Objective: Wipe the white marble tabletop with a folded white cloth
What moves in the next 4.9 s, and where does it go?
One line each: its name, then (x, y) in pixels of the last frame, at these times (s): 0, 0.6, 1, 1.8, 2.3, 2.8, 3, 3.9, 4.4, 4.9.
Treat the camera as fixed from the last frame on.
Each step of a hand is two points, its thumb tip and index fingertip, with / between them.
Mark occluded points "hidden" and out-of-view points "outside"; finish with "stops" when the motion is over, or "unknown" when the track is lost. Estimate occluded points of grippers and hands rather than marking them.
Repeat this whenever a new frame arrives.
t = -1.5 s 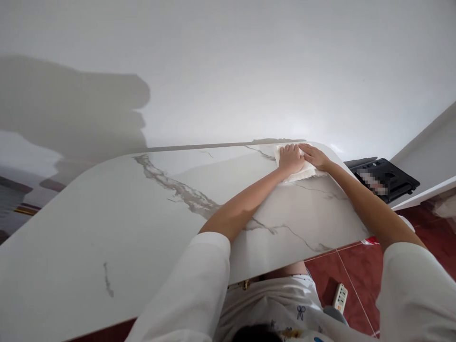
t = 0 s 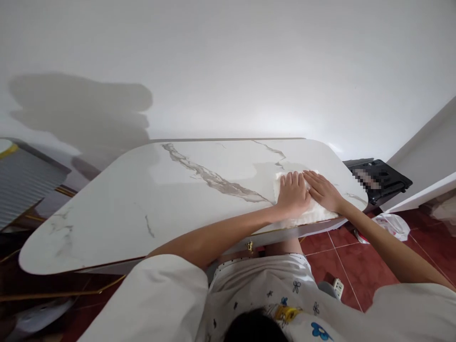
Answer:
folded white cloth: (304, 199) (319, 180) (303, 156) (318, 154) (336, 172) (329, 201) (302, 209) (80, 233) (132, 167) (151, 154)
left hand: (307, 190)/(303, 175) (326, 170)/(320, 161) (307, 148)/(304, 142) (322, 146)/(318, 140) (340, 165)/(335, 156) (335, 193)/(332, 179) (307, 200)/(305, 183) (77, 213)/(102, 193) (126, 156)/(140, 150) (148, 141)/(159, 138)
right hand: (308, 188)/(300, 173) (326, 170)/(318, 161) (306, 149)/(301, 143) (322, 147)/(317, 141) (340, 165)/(334, 158) (336, 194)/(330, 179) (308, 202)/(305, 184) (71, 220)/(95, 195) (125, 159)/(143, 148) (145, 143)/(158, 136)

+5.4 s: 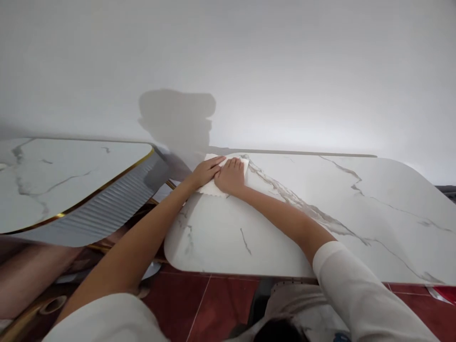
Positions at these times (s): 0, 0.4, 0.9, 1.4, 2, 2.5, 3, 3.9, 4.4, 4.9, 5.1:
folded white cloth: (222, 176) (198, 221) (216, 258) (249, 190) (254, 160) (254, 171) (242, 235) (273, 187) (270, 162) (272, 165) (271, 178)
left hand: (221, 166)/(227, 161) (194, 207)/(204, 192) (220, 237)/(226, 214) (252, 179)/(255, 171) (255, 149)/(259, 154) (255, 162)/(260, 157) (245, 217)/(251, 201) (273, 174)/(277, 170) (272, 151)/(276, 153) (273, 155)/(277, 154) (273, 167)/(277, 164)
right hand: (219, 171)/(230, 159) (190, 215)/(206, 192) (220, 250)/(228, 218) (253, 184)/(253, 171) (257, 151)/(260, 152) (256, 165)/(259, 155) (245, 227)/(252, 202) (278, 177)/(277, 170) (276, 152)/(275, 153) (277, 157)/(276, 152) (276, 169)/(277, 161)

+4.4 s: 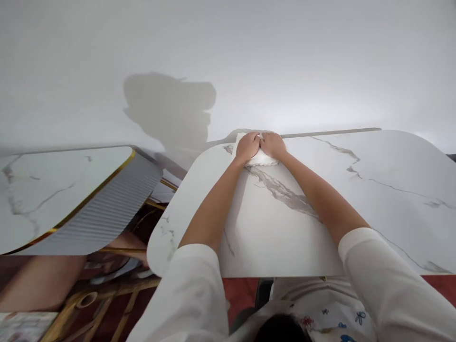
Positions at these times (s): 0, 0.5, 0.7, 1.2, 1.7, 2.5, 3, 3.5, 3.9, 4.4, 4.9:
folded white cloth: (256, 150) (259, 153) (258, 168) (243, 241) (296, 231) (283, 145) (282, 149) (286, 211) (330, 244) (315, 176) (303, 145)
left hand: (257, 137)/(263, 139) (258, 141)/(263, 140) (257, 156)/(263, 152) (245, 225)/(250, 204) (290, 211)/(297, 192) (278, 135)/(283, 136) (280, 140)/(283, 138) (283, 199)/(282, 181) (325, 228)/(317, 202) (315, 166)/(315, 161) (302, 132)/(303, 138)
right hand: (261, 138)/(262, 138) (262, 143)/(262, 138) (261, 158)/(262, 148) (249, 231)/(250, 205) (304, 219)/(298, 195) (286, 137)/(285, 136) (287, 142)/(285, 134) (290, 205)/(287, 182) (333, 234)/(321, 205) (321, 170)/(315, 156) (307, 132)/(306, 138)

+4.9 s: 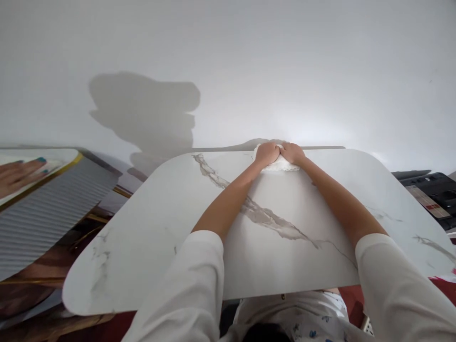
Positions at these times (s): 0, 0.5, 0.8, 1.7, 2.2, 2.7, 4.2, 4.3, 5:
folded white cloth: (277, 159) (276, 160) (277, 188) (322, 208) (296, 159) (297, 162) (315, 165) (311, 161) (323, 191)
left hand: (276, 147)/(277, 152) (276, 152)/(278, 151) (276, 179)/(277, 168) (322, 197)/(318, 183) (301, 148)/(301, 151) (301, 155)/(300, 151) (319, 155)/(314, 149) (316, 150)/(313, 148) (323, 182)/(318, 168)
right hand: (281, 147)/(281, 152) (281, 153)/(280, 150) (282, 182)/(281, 168) (326, 199)/(318, 182) (304, 150)/(301, 149) (305, 157)/(303, 148) (319, 156)/(315, 149) (317, 150)/(313, 148) (325, 184)/(320, 168)

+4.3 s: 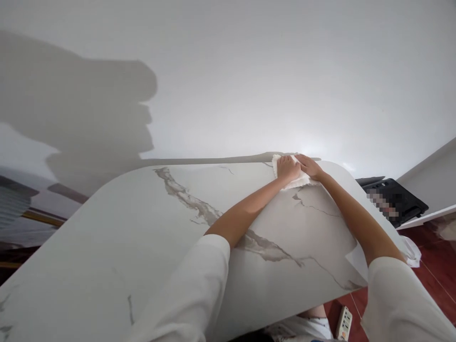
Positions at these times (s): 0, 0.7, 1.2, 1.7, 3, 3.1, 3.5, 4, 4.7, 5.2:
folded white cloth: (291, 172) (304, 204) (342, 273) (327, 206) (325, 223) (331, 237) (367, 272) (337, 208) (311, 167) (322, 196)
left hand: (296, 162)/(292, 160) (303, 195)/(298, 181) (341, 258)/(327, 229) (325, 195)/(319, 185) (328, 215)/(319, 196) (335, 230)/(323, 208) (368, 266)/(353, 231) (348, 198)/(336, 184) (316, 160)/(313, 160) (329, 190)/(322, 177)
right hand: (296, 162)/(292, 159) (306, 197)/(300, 180) (345, 258)/(344, 231) (327, 197)/(319, 183) (328, 214)/(321, 195) (334, 228)/(325, 206) (369, 255)/(357, 228) (345, 197)/(336, 184) (318, 159)/(313, 158) (328, 189)/(322, 176)

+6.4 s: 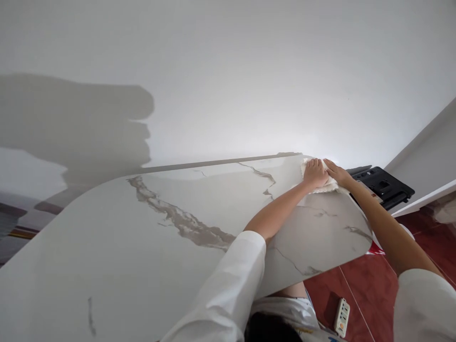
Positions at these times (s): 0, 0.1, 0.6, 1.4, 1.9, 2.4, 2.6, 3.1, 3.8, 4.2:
folded white cloth: (319, 177) (314, 170) (275, 164) (218, 168) (210, 195) (248, 234) (252, 217) (230, 175) (222, 168) (231, 191)
left hand: (325, 170)/(320, 162) (319, 165)/(316, 158) (276, 160)/(277, 158) (220, 156)/(220, 155) (210, 183)/(207, 175) (240, 221)/(235, 201) (250, 201)/(242, 191) (229, 164)/(227, 161) (224, 158)/(224, 158) (229, 181)/(224, 174)
right hand: (325, 169)/(321, 161) (320, 164)/(317, 157) (281, 159)/(279, 154) (221, 161)/(217, 154) (212, 187)/(212, 174) (248, 228)/(240, 206) (255, 207)/(247, 192) (232, 166)/(228, 160) (224, 160)/(222, 157) (233, 183)/(232, 172)

